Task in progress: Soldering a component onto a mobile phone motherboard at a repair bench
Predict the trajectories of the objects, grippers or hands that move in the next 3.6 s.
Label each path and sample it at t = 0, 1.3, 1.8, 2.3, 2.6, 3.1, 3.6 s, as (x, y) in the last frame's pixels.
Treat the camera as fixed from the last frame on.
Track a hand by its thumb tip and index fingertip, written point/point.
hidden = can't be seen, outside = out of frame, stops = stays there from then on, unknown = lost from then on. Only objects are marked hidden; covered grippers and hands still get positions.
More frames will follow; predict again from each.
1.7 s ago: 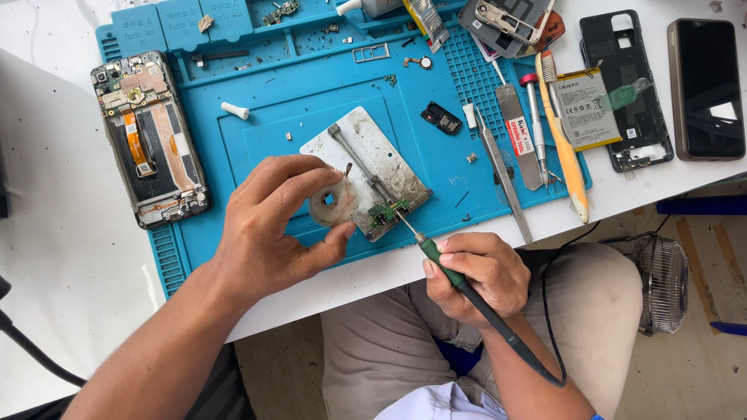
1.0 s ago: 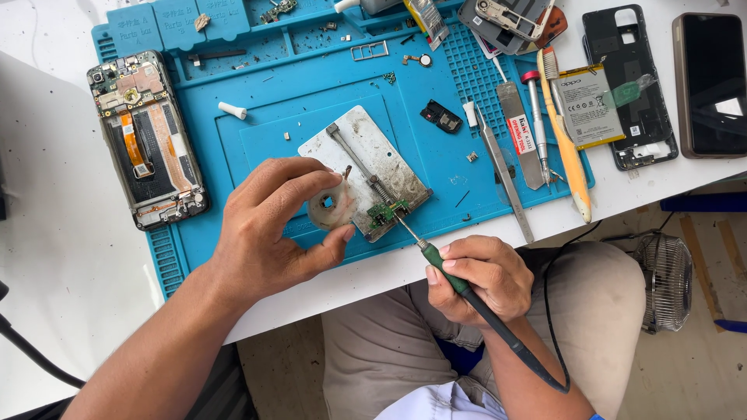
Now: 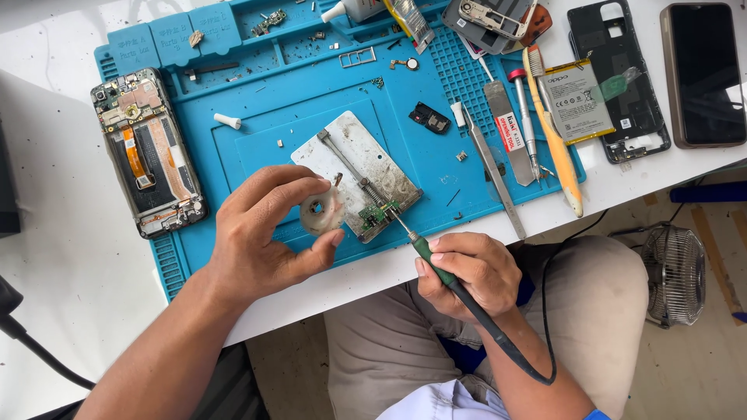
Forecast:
green and black soldering iron: (458, 288) (459, 288) (462, 290) (464, 291) (469, 291) (487, 289) (496, 291)
round white desoldering wick spool: (320, 210) (324, 207) (327, 204) (326, 204) (325, 201) (283, 198) (196, 58)
left hand: (340, 232)/(325, 186) (338, 230)/(325, 184) (337, 225)/(325, 181) (337, 224)/(324, 181) (333, 218)/(319, 177) (285, 168)/(263, 128) (216, 46)/(173, 5)
right hand: (423, 263)/(436, 261) (424, 264)/(438, 261) (428, 263)/(441, 261) (430, 264)/(445, 264) (436, 264)/(450, 263) (452, 252)/(468, 259) (461, 265)/(478, 260)

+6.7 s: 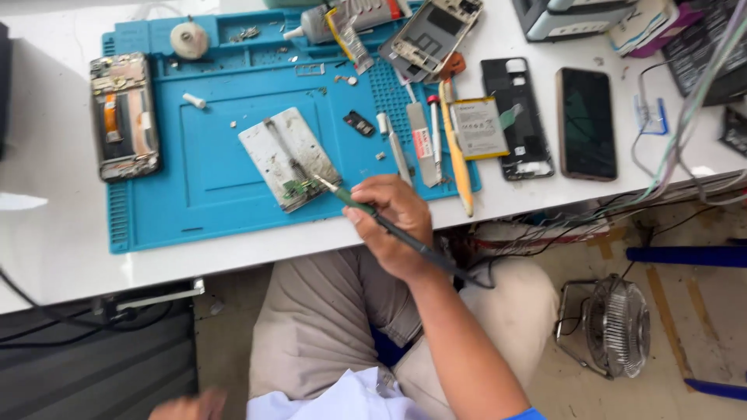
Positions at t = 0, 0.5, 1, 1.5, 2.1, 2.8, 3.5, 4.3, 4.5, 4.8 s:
green and black soldering iron: (386, 225) (383, 218) (371, 205) (372, 206) (366, 205) (375, 208) (374, 216) stops
left hand: (220, 405)/(220, 399) (246, 71)/(252, 62) (222, 63)/(226, 60) (236, 75)/(242, 73) (235, 75)/(241, 74) (249, 72)/(246, 68) (250, 92)/(247, 97) (264, 116)/(260, 119) stops
right hand: (351, 210)/(356, 201) (352, 200)/(355, 191) (347, 191)/(353, 187) (348, 187)/(354, 179) (343, 186)/(349, 179) (355, 195)/(359, 186) (351, 200)/(358, 196) stops

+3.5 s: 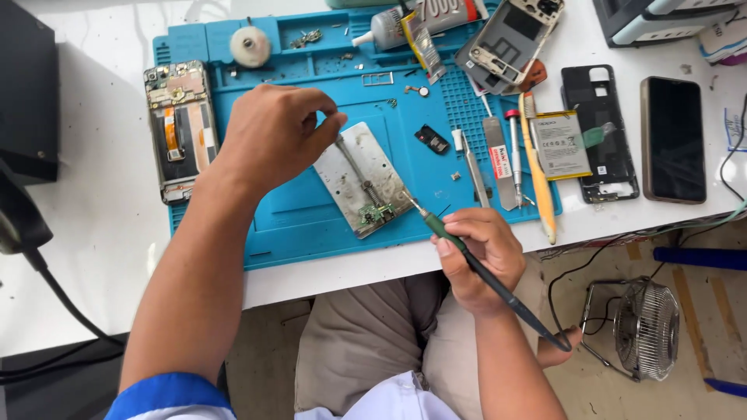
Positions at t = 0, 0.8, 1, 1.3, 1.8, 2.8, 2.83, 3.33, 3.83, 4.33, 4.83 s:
green and black soldering iron: (468, 255) (466, 257) (465, 255) (467, 256) (469, 258) (469, 260) (470, 260) (469, 259) (500, 261) outside outside
left hand: (332, 115)/(327, 120) (336, 136)/(329, 138) (333, 133)/(329, 135) (333, 135)/(328, 137) (342, 140)/(335, 146) (355, 138)/(337, 148) (355, 137)/(336, 148) (317, 95)/(311, 109) (295, 72)/(289, 70) (288, 68)/(284, 66) (276, 188)/(268, 181)
right hand: (443, 237)/(448, 232) (441, 237)/(448, 231) (442, 237)/(449, 231) (443, 237)/(451, 231) (445, 237)/(451, 233) (448, 242)/(452, 235) (448, 242)/(453, 235) (447, 242)/(452, 234) (483, 250)/(503, 255) outside outside

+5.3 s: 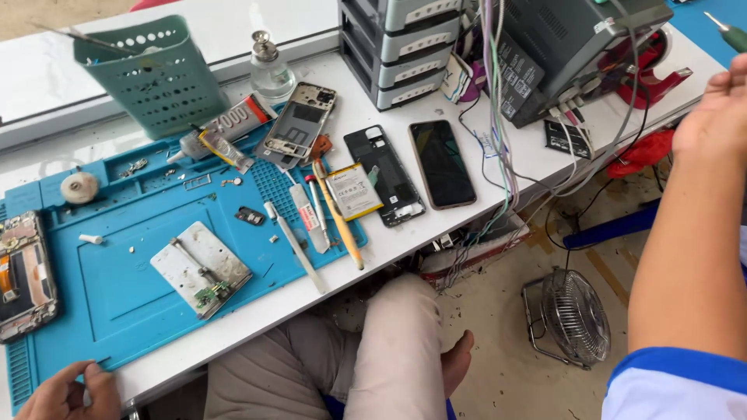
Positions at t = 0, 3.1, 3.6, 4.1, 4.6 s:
left hand: (92, 365)/(82, 362) (78, 396)/(84, 381) (86, 375)/(95, 361) (83, 374)/(90, 362) (62, 354)/(70, 357)

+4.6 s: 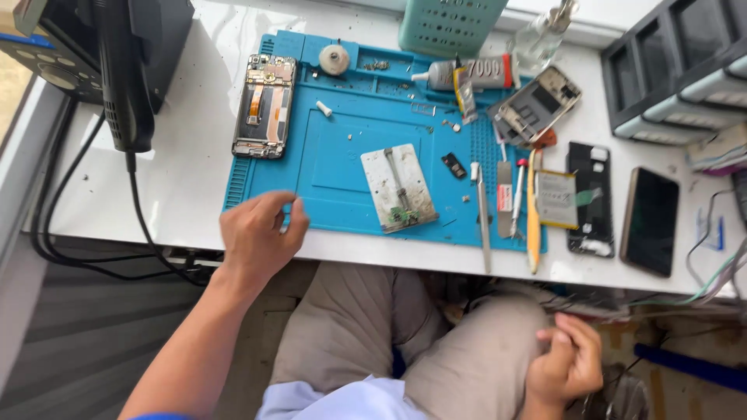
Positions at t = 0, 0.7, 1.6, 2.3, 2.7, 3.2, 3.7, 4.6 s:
left hand: (295, 197)/(296, 202) (362, 86)/(354, 92) (397, 137)/(393, 142) (463, 194)/(460, 189) (460, 190)/(455, 196) (441, 172)/(443, 186) (409, 218)/(408, 216) (407, 221)/(396, 225)
right hand: (561, 333)/(555, 326) (527, 311)/(520, 303) (521, 299)/(515, 293) (525, 303)/(519, 295) (528, 305)/(522, 298) (532, 313)/(525, 305) stops

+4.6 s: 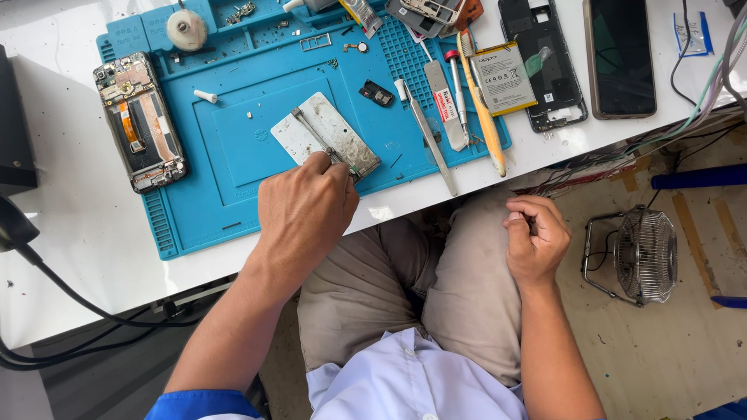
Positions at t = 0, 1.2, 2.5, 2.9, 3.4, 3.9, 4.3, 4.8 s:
left hand: (342, 183)/(334, 192) (344, 181)/(339, 186) (352, 183)/(346, 174) stops

